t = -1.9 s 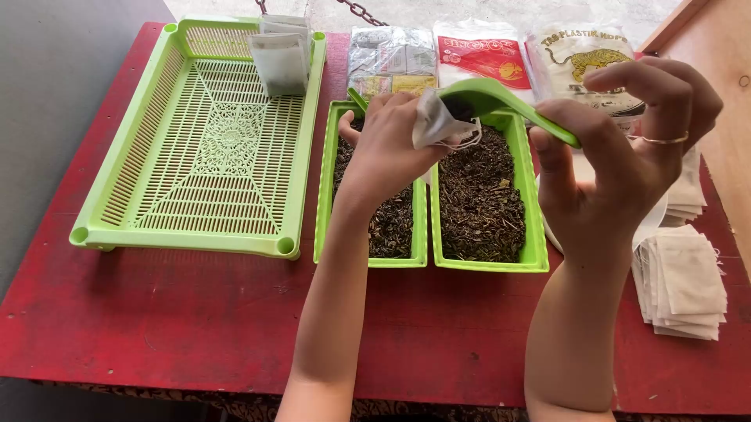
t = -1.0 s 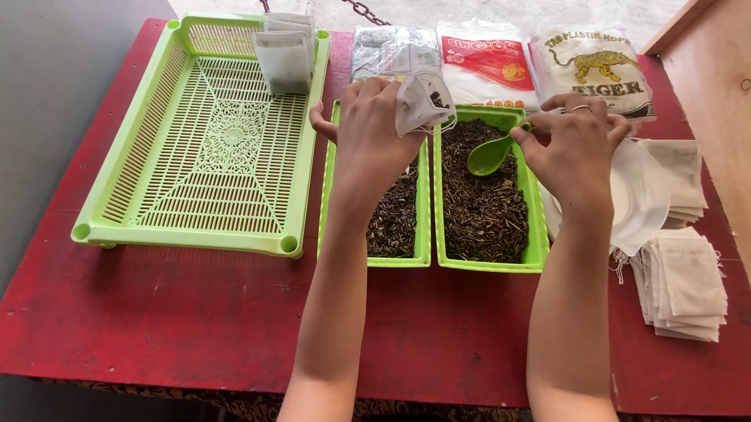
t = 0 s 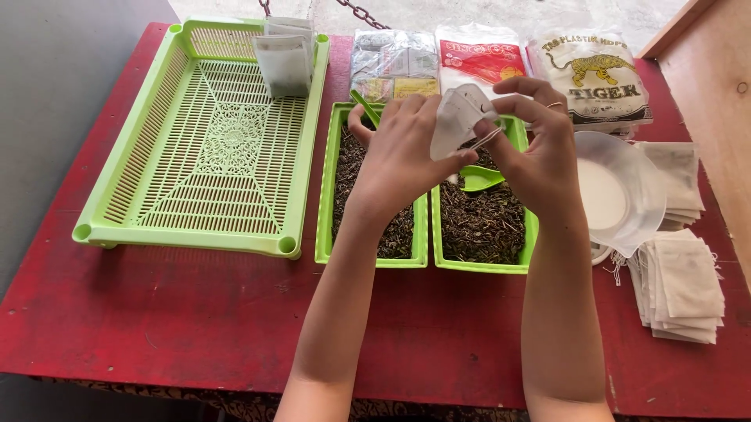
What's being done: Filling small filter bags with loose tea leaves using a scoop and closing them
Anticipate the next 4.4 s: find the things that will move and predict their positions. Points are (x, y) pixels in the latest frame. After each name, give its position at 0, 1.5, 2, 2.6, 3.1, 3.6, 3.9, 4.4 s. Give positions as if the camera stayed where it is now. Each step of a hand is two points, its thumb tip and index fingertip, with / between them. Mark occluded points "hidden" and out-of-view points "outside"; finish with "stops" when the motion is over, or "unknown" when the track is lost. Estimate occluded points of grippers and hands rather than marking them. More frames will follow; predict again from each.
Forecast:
white drawstring filter bag: (458, 120) (482, 101) (505, 99) (485, 112) (489, 87) (484, 92) (488, 103) (482, 123)
left hand: (482, 157)/(449, 106) (461, 152)/(458, 153) (450, 137)/(444, 147) (465, 155)/(451, 136) (442, 146)/(444, 143) (455, 146)/(451, 135) (464, 156)/(456, 139) (461, 147)/(454, 142)
right hand: (479, 123)/(484, 115) (471, 157)/(468, 139) (476, 154)/(476, 139) (464, 157)/(470, 143) (474, 156)/(476, 140) (474, 164)/(478, 153) (476, 147)/(480, 142) (472, 148)/(479, 130)

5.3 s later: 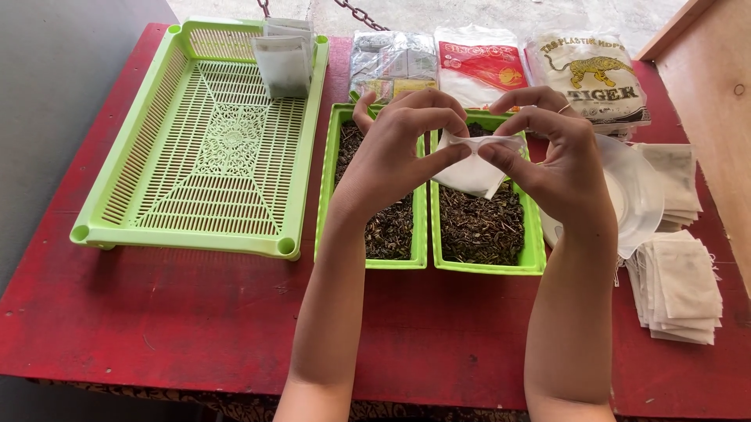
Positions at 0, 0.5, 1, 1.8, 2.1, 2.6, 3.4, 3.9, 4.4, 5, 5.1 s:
white drawstring filter bag: (473, 165) (476, 169) (464, 165) (467, 152) (465, 155) (468, 163) (459, 153) (455, 141) (452, 138) (442, 136) (441, 136)
green plastic scoop: (491, 178) (491, 178) (491, 178) (491, 178) (491, 178) (491, 178) (491, 178) (491, 178) (495, 168) (495, 143) (492, 145)
left hand: (472, 151)/(468, 142) (480, 156)/(458, 108) (469, 147)/(458, 145) (471, 145)/(452, 133) (459, 137)/(449, 136) (466, 145)/(459, 139) (484, 200)/(478, 145) (430, 169)/(431, 150) (428, 166)/(427, 151) (418, 157)/(415, 149) (415, 157)/(416, 149)
right hand: (479, 146)/(493, 140) (477, 142)/(495, 147) (478, 141)/(480, 135) (480, 140)/(490, 139) (486, 145)/(498, 138) (483, 148)/(499, 147) (489, 148)/(492, 131) (509, 158)/(520, 134) (521, 153)/(530, 157) (506, 131)/(514, 127) (500, 139)/(504, 135)

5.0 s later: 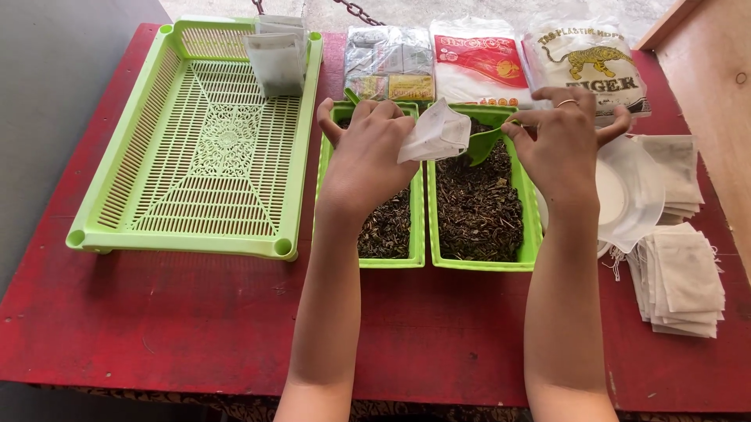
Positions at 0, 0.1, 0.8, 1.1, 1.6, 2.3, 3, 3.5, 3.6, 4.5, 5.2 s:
white drawstring filter bag: (437, 134) (435, 134) (432, 136) (436, 139) (428, 142) (436, 159) (428, 127) (431, 130) (434, 129) (457, 126) (467, 102)
green plastic scoop: (489, 141) (486, 143) (492, 167) (490, 164) (510, 146) (497, 128) (523, 127) (489, 173) (482, 177) stops
left hand: (412, 155)/(410, 148) (410, 156)/(411, 147) (407, 158)/(407, 154) (408, 161)/(408, 150) (398, 162)/(398, 164) (407, 185)/(403, 191) (419, 155)/(401, 163) (418, 157)/(405, 158) (421, 155)/(405, 158) (446, 180)/(432, 134) (456, 146)/(439, 147)
right hand: (502, 127)/(510, 123) (496, 135)/(500, 131) (514, 138)/(520, 153) (517, 137)/(517, 141) (553, 118)/(556, 127) (556, 97)/(555, 107) (590, 95)/(591, 99) (532, 147)/(528, 155) (519, 143)/(526, 135) (489, 114)/(491, 113) (462, 146)/(466, 122)

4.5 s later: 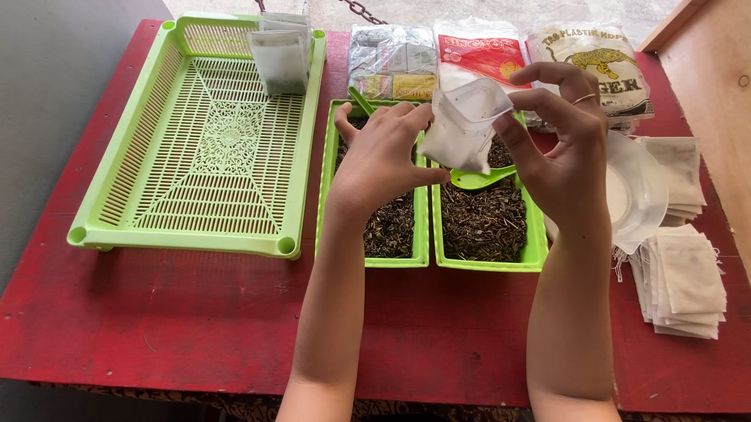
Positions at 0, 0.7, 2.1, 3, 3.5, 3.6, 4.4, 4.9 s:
white drawstring filter bag: (465, 124) (475, 101) (472, 87) (497, 87) (507, 108) (512, 119) (501, 94) (488, 95)
left hand: (452, 179)/(438, 133) (464, 145)/(446, 145) (442, 135)/(441, 126) (453, 142)/(454, 137) (473, 133)/(464, 137) (470, 136)/(466, 139) (478, 158)/(464, 160) (485, 161)/(469, 159)
right hand: (498, 113)/(499, 111) (469, 145)/(473, 121) (482, 138)/(480, 117) (499, 126)/(493, 95) (499, 124)/(495, 101) (488, 135)/(489, 103) (495, 132)/(502, 125) (500, 123)/(491, 114)

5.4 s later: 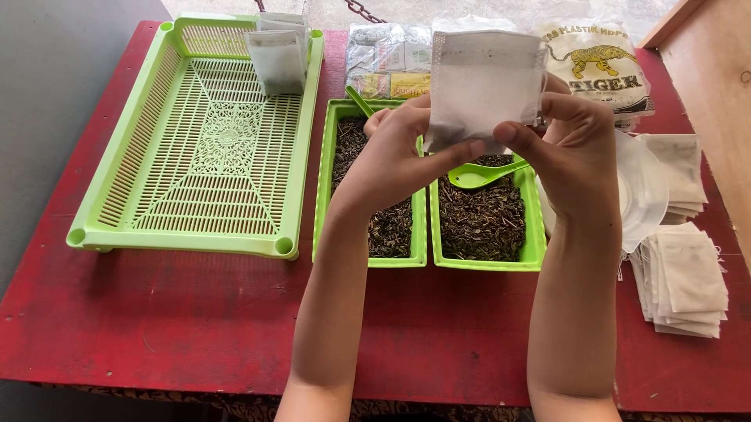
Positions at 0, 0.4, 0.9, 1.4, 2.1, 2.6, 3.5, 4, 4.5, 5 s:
white drawstring filter bag: (485, 91) (487, 91) (497, 98) (487, 129) (484, 140) (488, 146) (472, 140) (479, 141) (467, 154) (462, 149)
left hand: (482, 150)/(474, 152) (480, 140)/(464, 153) (476, 131)/(473, 133) (488, 145)/(475, 113) (491, 141)/(464, 120) (482, 132)/(472, 102) (459, 112)/(451, 114) (474, 126)/(458, 117) (471, 128)/(467, 130) (469, 136)/(455, 110)
right hand: (494, 129)/(500, 124) (497, 128)/(499, 117) (497, 122)/(502, 103) (486, 136)/(492, 115) (479, 136)/(503, 136) (490, 121)/(507, 114) (506, 110)/(499, 107) (497, 117)/(518, 110) (487, 126)/(494, 121) (488, 126)/(491, 121)

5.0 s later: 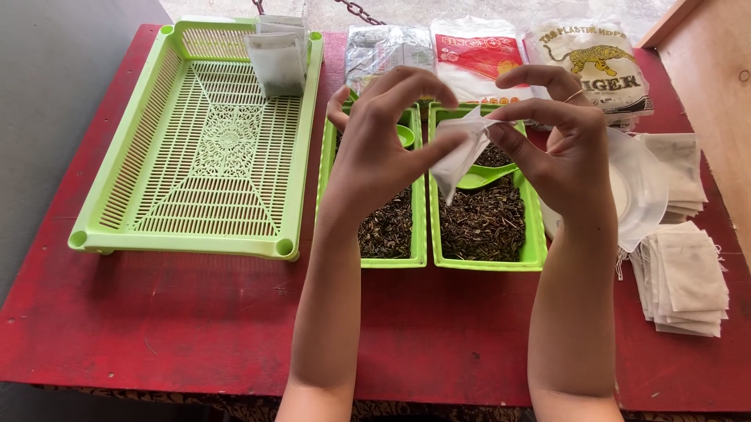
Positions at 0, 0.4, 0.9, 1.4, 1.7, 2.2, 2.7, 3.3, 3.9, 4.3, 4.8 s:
white drawstring filter bag: (461, 150) (469, 143) (468, 128) (457, 126) (457, 126) (459, 125) (459, 126) (460, 129) (452, 139) (444, 161) (453, 154)
green plastic scoop: (489, 175) (489, 175) (489, 175) (492, 172) (489, 160) (477, 162) (487, 167) (496, 162) (524, 141) (541, 133) (519, 122)
left hand: (468, 137)/(454, 111) (485, 169)/(477, 126) (440, 161)/(437, 144) (420, 155)/(421, 143) (421, 156)/(421, 142) (425, 156)/(424, 138) (428, 157)/(425, 136) (426, 161)/(430, 136) (421, 167)/(417, 155) (399, 180)/(403, 177) (433, 181)/(422, 185)
right hand: (486, 126)/(490, 122) (496, 133)/(496, 121) (506, 125)/(507, 86) (533, 158)/(538, 155) (525, 142)/(530, 137) (499, 142)/(498, 134) (500, 152)/(500, 148) (513, 132)/(519, 142) (565, 98)/(563, 112) (605, 84)/(593, 109) (568, 94)/(568, 109)

